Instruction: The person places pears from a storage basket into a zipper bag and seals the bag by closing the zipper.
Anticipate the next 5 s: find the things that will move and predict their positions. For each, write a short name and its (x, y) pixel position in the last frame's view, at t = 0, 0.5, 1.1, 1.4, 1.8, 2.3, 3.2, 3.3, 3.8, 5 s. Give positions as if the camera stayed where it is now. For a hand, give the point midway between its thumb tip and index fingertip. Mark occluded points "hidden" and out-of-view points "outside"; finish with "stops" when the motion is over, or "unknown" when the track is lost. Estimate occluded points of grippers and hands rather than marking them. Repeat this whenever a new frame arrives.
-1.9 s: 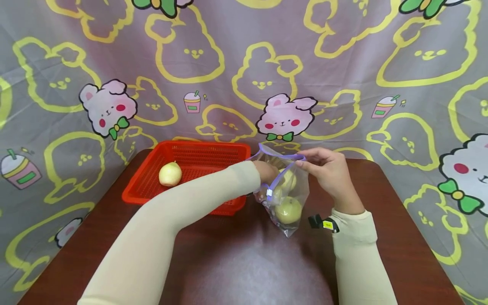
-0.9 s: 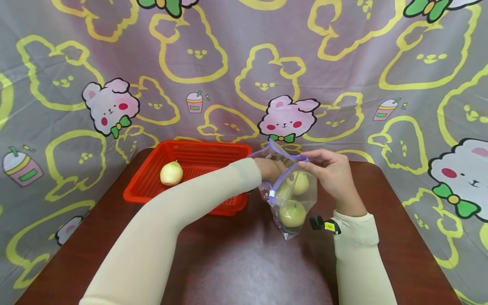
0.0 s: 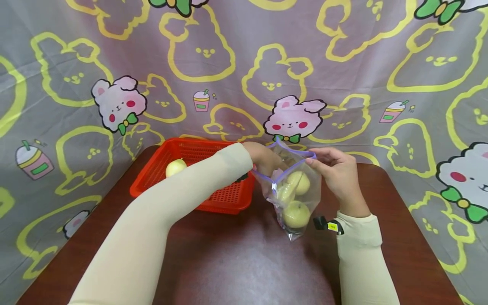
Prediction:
yellow pear: hidden (196, 192) (196, 192) (196, 192) (196, 192) (196, 192) (196, 192) (196, 192) (197, 191) (207, 191)
left hand: (279, 183) (275, 171) (270, 169) (264, 164) (248, 161) (233, 163) (201, 180) (199, 182) (196, 189) (207, 189)

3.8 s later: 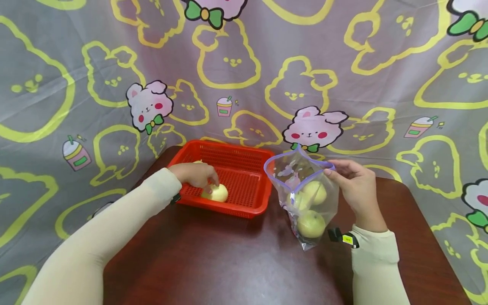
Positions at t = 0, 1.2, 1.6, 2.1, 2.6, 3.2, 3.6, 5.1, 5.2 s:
yellow pear: (216, 193) (225, 193) (230, 193) (239, 193) (240, 194) (236, 192) (234, 186) (258, 165) (261, 164)
left hand: (214, 191) (225, 192) (234, 192) (241, 190) (241, 195) (238, 193) (238, 187) (259, 165) (262, 163)

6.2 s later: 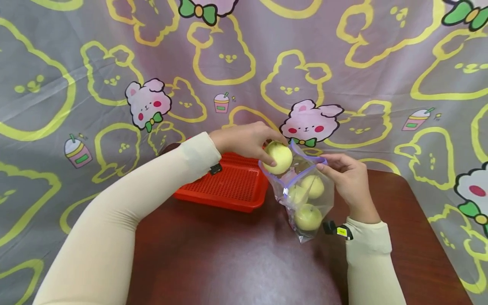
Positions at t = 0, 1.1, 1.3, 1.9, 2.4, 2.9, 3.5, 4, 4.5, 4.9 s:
yellow pear: (278, 158) (290, 170) (292, 172) (297, 184) (297, 192) (290, 196) (286, 196) stops
left hand: (282, 157) (296, 173) (298, 176) (301, 183) (301, 186) (295, 190) (295, 194) (295, 184) (281, 173) (270, 168)

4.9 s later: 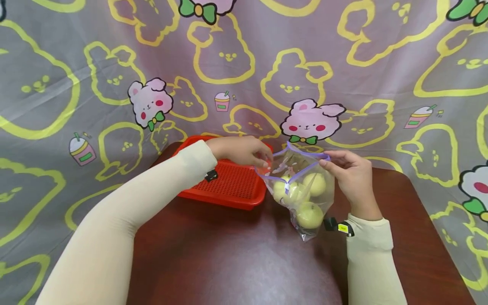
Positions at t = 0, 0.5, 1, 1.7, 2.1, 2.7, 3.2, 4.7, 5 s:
left hand: (270, 166) (251, 161) (236, 154) (223, 153) (216, 153) (212, 154) (206, 155) (205, 164) (205, 166)

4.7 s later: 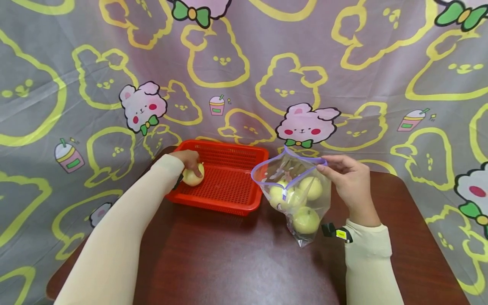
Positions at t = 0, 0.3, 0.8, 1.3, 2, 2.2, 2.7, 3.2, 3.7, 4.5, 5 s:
yellow pear: (194, 174) (193, 174) (196, 170) (202, 161) (211, 154) (213, 153) (224, 152) (235, 153) (252, 157) (273, 166) (284, 168)
left hand: (200, 169) (200, 170) (202, 167) (208, 159) (216, 153) (219, 151) (230, 151) (241, 153) (256, 157) (277, 168) (286, 169)

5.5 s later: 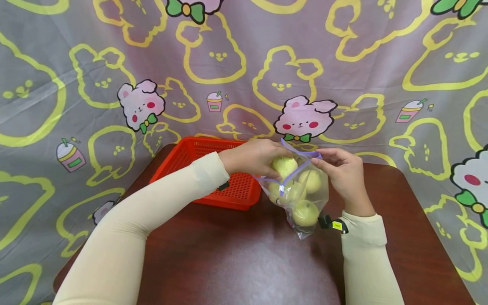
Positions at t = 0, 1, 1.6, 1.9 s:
yellow pear: (284, 168) (296, 174) (296, 177) (296, 178)
left hand: (289, 169) (302, 166) (308, 163) (310, 161)

